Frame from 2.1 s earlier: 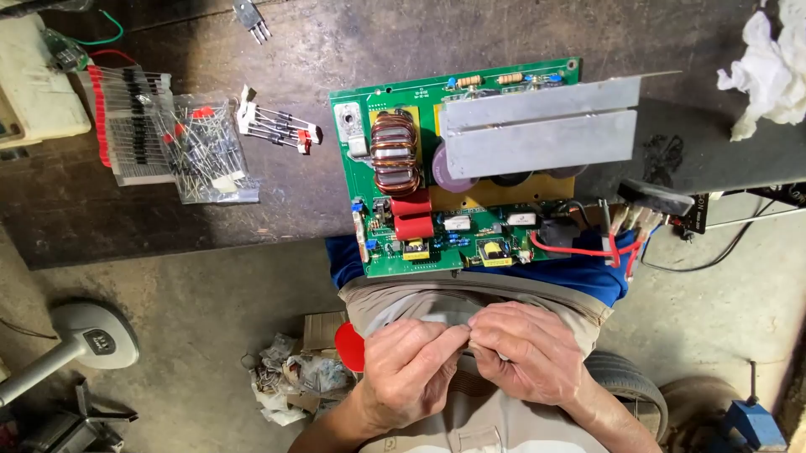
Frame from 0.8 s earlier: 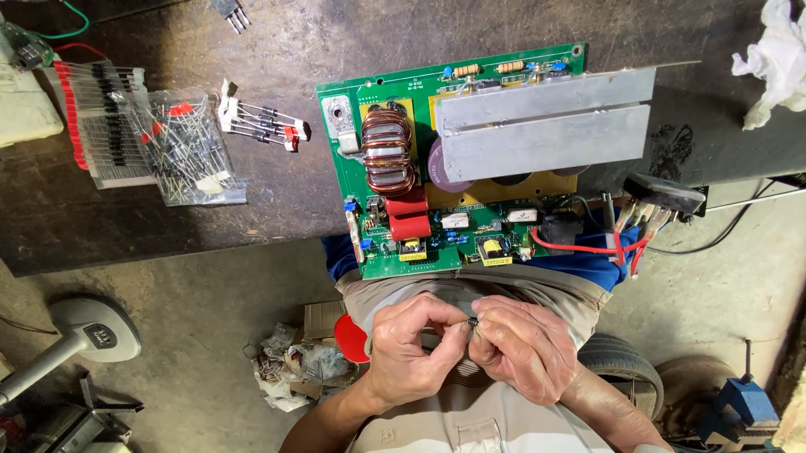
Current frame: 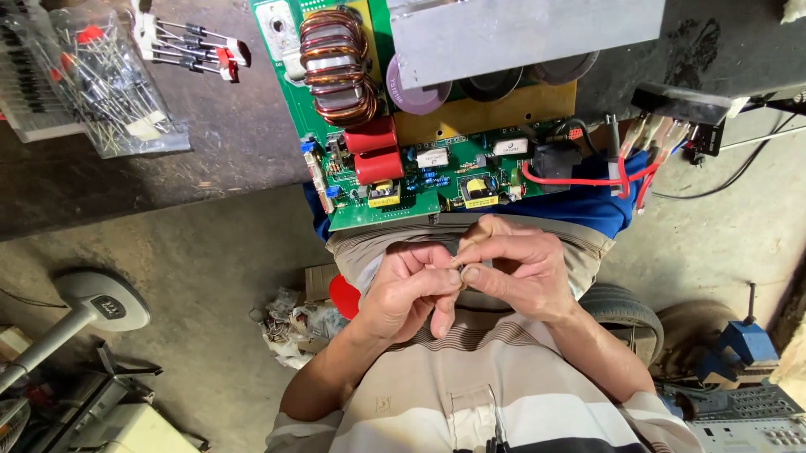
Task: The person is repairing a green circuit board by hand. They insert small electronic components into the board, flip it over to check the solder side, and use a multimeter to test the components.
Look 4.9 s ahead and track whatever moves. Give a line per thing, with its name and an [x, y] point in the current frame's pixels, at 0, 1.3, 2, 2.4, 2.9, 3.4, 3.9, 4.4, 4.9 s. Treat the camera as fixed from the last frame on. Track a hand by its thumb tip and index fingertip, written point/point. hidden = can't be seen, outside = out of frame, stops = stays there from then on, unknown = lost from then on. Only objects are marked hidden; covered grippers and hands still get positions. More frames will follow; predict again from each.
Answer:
green circuit board with heatsink: [435, 94] [435, 94] [435, 94] [435, 94] [435, 94] [435, 94] [440, 87] [435, 89] [429, 123]
small diode with wire leads: [460, 271] [450, 254] [451, 264] [446, 266] [444, 261] [442, 276] [488, 207] [489, 176] [387, 187]
left hand: [457, 283]/[456, 282] [446, 262]/[448, 262] [444, 273]/[449, 257] [440, 278]/[439, 254] [436, 262]/[442, 261] [434, 280]/[440, 275] [405, 238]/[412, 202] [395, 228]/[397, 207] [399, 245]/[373, 222]
right hand: [466, 273]/[460, 265] [450, 258]/[446, 265] [455, 258]/[451, 270] [454, 263]/[447, 270] [450, 264]/[447, 254] [447, 289]/[450, 273] [526, 224]/[503, 225] [497, 194]/[492, 172] [411, 190]/[374, 182]

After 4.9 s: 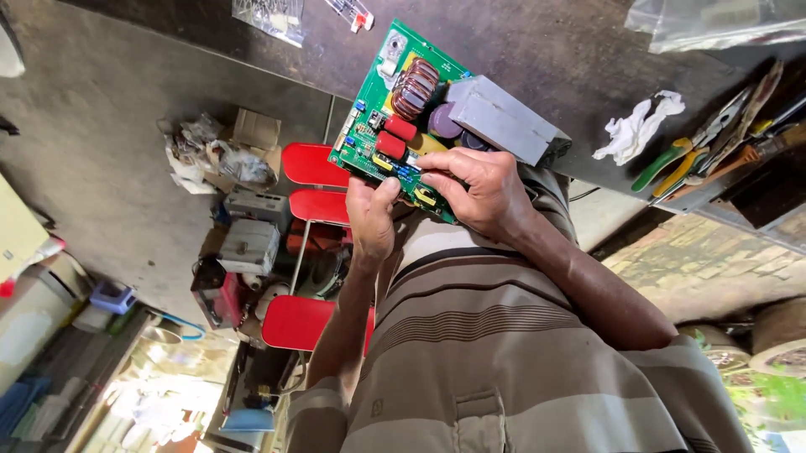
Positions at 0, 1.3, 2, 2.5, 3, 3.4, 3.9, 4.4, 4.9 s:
green circuit board with heatsink: [435, 126] [423, 117] [424, 120] [427, 119] [469, 102] [477, 103] [505, 130] [457, 124] [448, 120]
small diode with wire leads: [417, 166] [404, 152] [401, 152] [421, 149] [456, 175] [488, 199] [477, 160] [466, 124] [451, 104]
left hand: [394, 174]/[381, 152] [392, 194]/[380, 171] [388, 193]/[379, 170] [390, 183]/[385, 167] [425, 156]/[443, 174] [421, 116]/[427, 56] [441, 155]/[435, 105] [411, 115]/[414, 114] [402, 113]/[405, 109]
right hand: [424, 171]/[414, 163] [413, 155]/[403, 150] [412, 149]/[402, 149] [428, 153]/[422, 144] [480, 204]/[477, 203] [497, 190]/[497, 188] [612, 161]/[616, 158] [471, 120]/[477, 120] [452, 102]/[456, 100]

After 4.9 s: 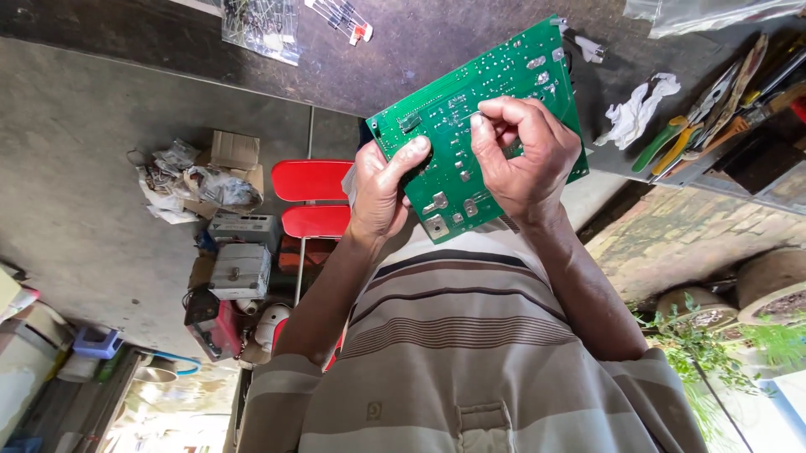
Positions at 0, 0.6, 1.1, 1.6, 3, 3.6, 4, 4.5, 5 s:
small diode with wire leads: [477, 113] [473, 107] [472, 109] [469, 117] [489, 125] [496, 126] [492, 124] [487, 122] [535, 132]
left hand: [434, 128]/[434, 123] [438, 128]/[436, 120] [438, 127]/[433, 116] [440, 134]/[433, 118] [450, 148]/[438, 125] [451, 147]/[442, 126] [450, 146]/[440, 125] [447, 142]/[438, 122] [431, 116]/[427, 113]
right hand: [478, 111]/[483, 108] [476, 104]/[477, 103] [475, 105]/[476, 105] [477, 111]/[472, 108] [496, 121]/[497, 127] [502, 124]/[503, 129] [517, 135]/[522, 152] [495, 123]/[492, 130] [538, 133]/[544, 131]

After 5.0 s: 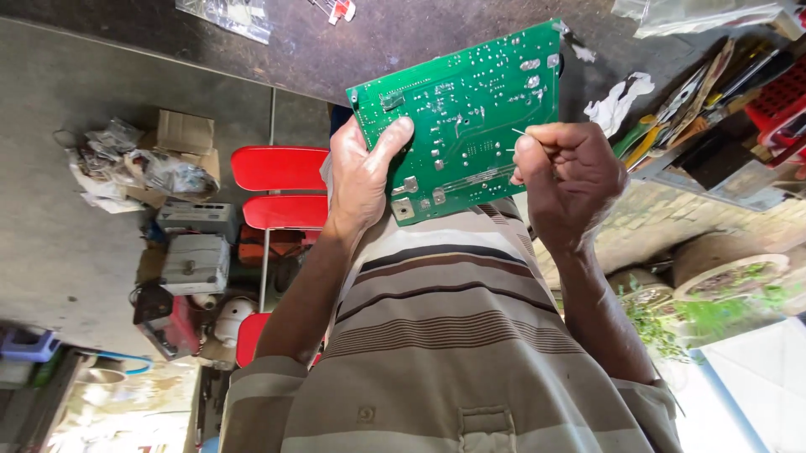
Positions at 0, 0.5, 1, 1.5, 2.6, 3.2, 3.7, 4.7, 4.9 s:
green circuit board with heatsink: [463, 123] [464, 116] [465, 121] [465, 123] [463, 122] [462, 124] [462, 123] [489, 88] [489, 88]
small diode with wire leads: [523, 132] [519, 124] [513, 124] [510, 126] [509, 129] [508, 130] [509, 129] [494, 132] [464, 152]
left hand: [418, 113]/[413, 109] [416, 110]/[411, 111] [422, 113]/[415, 109] [419, 114]/[413, 110] [421, 120]/[412, 111] [419, 121]/[411, 115] [416, 122]/[407, 116] [389, 126]/[366, 110] [468, 184]/[456, 134]
right hand: [525, 133]/[531, 132] [521, 126]/[528, 116] [513, 126]/[524, 117] [511, 127]/[521, 118] [507, 133]/[517, 123] [509, 134]/[520, 125] [508, 133]/[518, 122] [493, 140]/[503, 121] [468, 158]/[478, 141]

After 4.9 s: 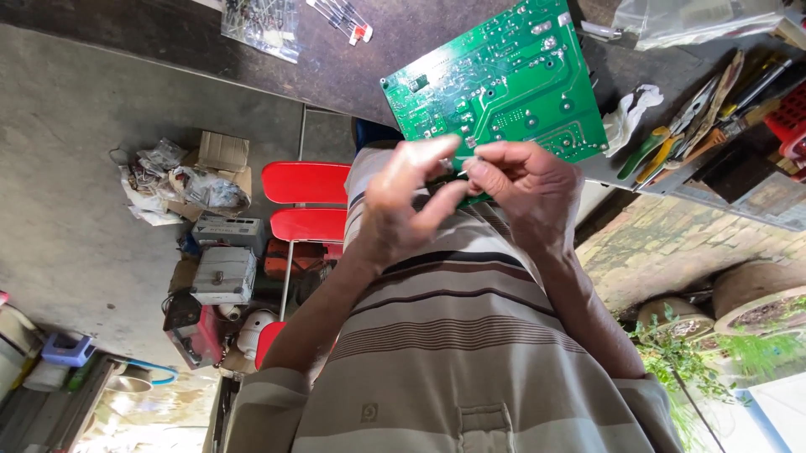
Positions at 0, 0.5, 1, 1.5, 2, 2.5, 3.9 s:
small diode with wire leads: [470, 159] [452, 183] [448, 190] [446, 186] [413, 151] outside hidden
left hand: [473, 187]/[459, 139] [447, 192]/[458, 175] [445, 194]/[453, 182] [439, 185]/[444, 171] [409, 151]/[414, 142] [323, 32]/[333, 10] [414, 196]/[397, 202]
right hand: [474, 163]/[483, 148] [451, 192]/[461, 183] [452, 188]/[457, 194] [445, 194]/[450, 169] [413, 156]/[411, 143] [414, 11]/[410, 6] [636, 234]/[625, 229]

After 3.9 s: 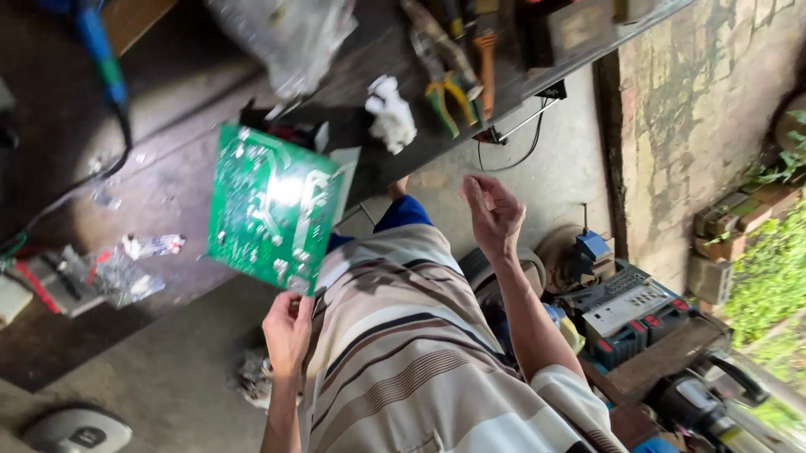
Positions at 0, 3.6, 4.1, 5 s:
white plastic box cover: hidden hidden [176, 191] [191, 171]
left hand: [311, 295]/[304, 309] [420, 274]/[409, 258] [200, 200]/[136, 180] [177, 189]/[149, 157]
right hand: [470, 181]/[466, 182] [593, 36]/outside [151, 219]/[153, 185] [171, 178]/[165, 153]

